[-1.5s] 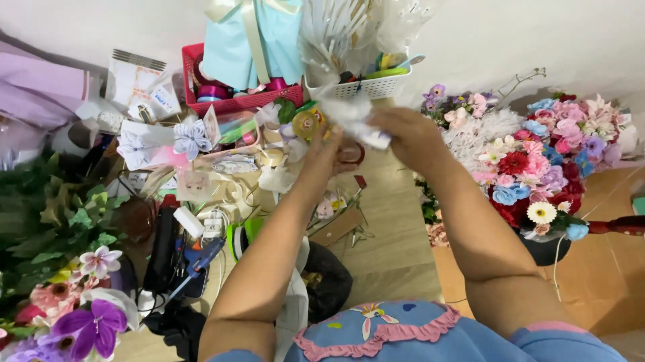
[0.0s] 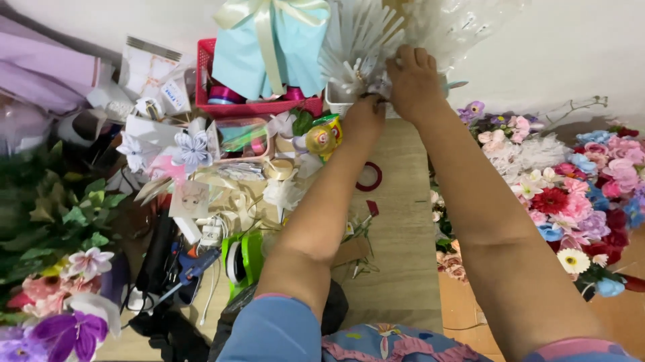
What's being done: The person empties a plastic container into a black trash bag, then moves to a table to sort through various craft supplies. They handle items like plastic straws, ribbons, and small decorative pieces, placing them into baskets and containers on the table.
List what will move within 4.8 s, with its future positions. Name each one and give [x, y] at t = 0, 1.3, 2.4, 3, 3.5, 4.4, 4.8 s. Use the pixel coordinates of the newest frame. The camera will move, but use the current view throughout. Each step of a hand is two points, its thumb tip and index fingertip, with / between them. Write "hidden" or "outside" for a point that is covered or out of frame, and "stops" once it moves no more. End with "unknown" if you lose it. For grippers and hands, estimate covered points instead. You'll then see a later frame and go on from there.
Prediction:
clear plastic packet with purple print: [377, 84] [397, 86] stops
dark red ribbon roll: [368, 176] [248, 121] [204, 90] stops
green and yellow snack packet: [331, 136] [331, 136] [367, 151] [355, 159] stops
yellow tape roll: [319, 139] [319, 139] [319, 139] hidden hidden [316, 195] [262, 257]
lilac ribbon roll: [301, 150] [301, 150] [301, 150] [301, 150] [297, 150] [313, 226] [272, 245]
black trash bag: [328, 307] [312, 309] [299, 314] [302, 311] [305, 314] [306, 307] [306, 307]
left hand: [380, 106]/[385, 100] [237, 359]/[219, 317] outside/[214, 318] outside/[217, 323] [248, 348]/[222, 310] [274, 295]/[248, 250] [248, 265]/[236, 244]
right hand: [397, 90]/[391, 62] [242, 146]/[251, 122] [374, 166]/[367, 145] [306, 151]/[300, 143] [299, 142]/[295, 139] [304, 226]/[308, 211] [263, 294]/[249, 279]

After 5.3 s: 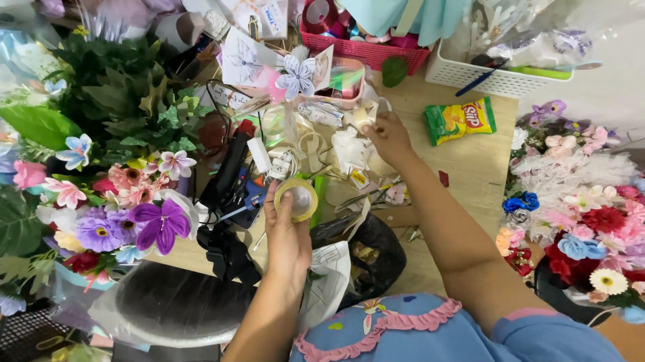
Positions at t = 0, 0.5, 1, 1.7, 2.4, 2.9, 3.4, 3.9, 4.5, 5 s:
yellow tape roll: [296, 199] [337, 170] [392, 155] [395, 172] [336, 3] [342, 6] [347, 9] [353, 13] stops
lilac ribbon roll: [298, 201] [338, 172] hidden hidden hidden hidden hidden hidden hidden hidden
cream ribbon roll: [364, 118] [388, 131] [447, 185] [402, 170] outside [343, 0] [345, 10] [349, 22] stops
white ribbon spool: [380, 107] [380, 107] [380, 107] [380, 107] [380, 107] [380, 107] [380, 107] [380, 107] [375, 59] [321, 8]
left hand: [287, 193]/[275, 182] [324, 161]/[315, 157] [396, 149]/[389, 142] [397, 147]/[395, 148] [283, 139]/[283, 109] [272, 155]/[280, 129] [288, 152]/[295, 127] [296, 154]/[301, 132] [307, 161]/[313, 143] [295, 167]/[301, 150]
right hand: [364, 128]/[369, 126] [386, 147]/[384, 142] [448, 196]/[443, 188] [429, 173]/[422, 170] [321, 34]/outside [343, 24]/outside [352, 26]/[333, 18] [395, 80]/[405, 71] [362, 78]/[387, 49] [378, 102]/[383, 84]

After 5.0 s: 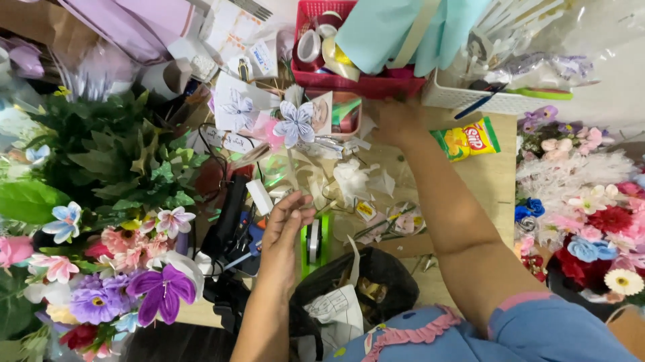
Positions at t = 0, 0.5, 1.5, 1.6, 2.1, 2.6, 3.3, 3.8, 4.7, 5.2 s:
white tissue scrap: [367, 125] [367, 125] [372, 129] [378, 138] [370, 181] [312, 220] [302, 223] [328, 215] [338, 234] [371, 260]
small silvery plastic packet: [322, 149] [322, 149] [322, 149] [322, 149] [322, 149] [322, 149] [337, 156] [498, 77] [468, 80] [468, 80]
left hand: [296, 214]/[300, 194] [331, 204]/[331, 188] [339, 207]/[338, 192] [340, 207]/[339, 192] [341, 213]/[341, 198] [303, 208]/[302, 197] [288, 217]/[286, 205] [311, 210]/[304, 194] [324, 222]/[319, 205] [337, 238]/[353, 241]
right hand: [373, 131]/[375, 111] [364, 124]/[365, 120] [374, 132]/[377, 128] [375, 143]/[384, 141] [370, 186]/[376, 178] [328, 193]/[324, 163] [357, 156]/[356, 154] [506, 90]/[494, 83] [447, 109]/[457, 92] [359, 245]/[349, 233]

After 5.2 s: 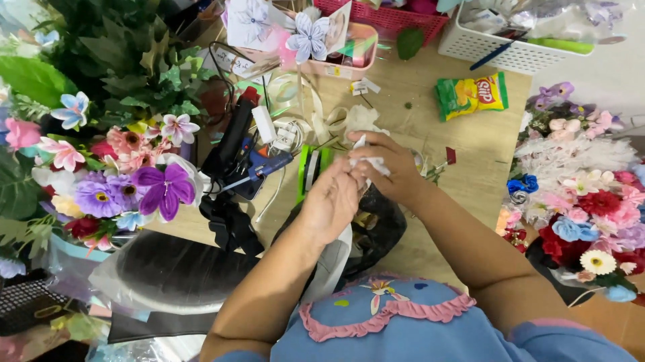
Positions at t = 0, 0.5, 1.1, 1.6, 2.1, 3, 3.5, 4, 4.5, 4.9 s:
white tissue scrap: [367, 159] [391, 200] [564, 340] outside outside outside hidden hidden hidden hidden
left hand: [336, 156]/[351, 162] [368, 178]/[379, 160] [568, 309]/[576, 313] outside outside outside outside outside outside outside
right hand: [357, 164]/[349, 152] [383, 234]/[381, 190] [563, 353]/[587, 332] outside outside outside outside outside outside outside

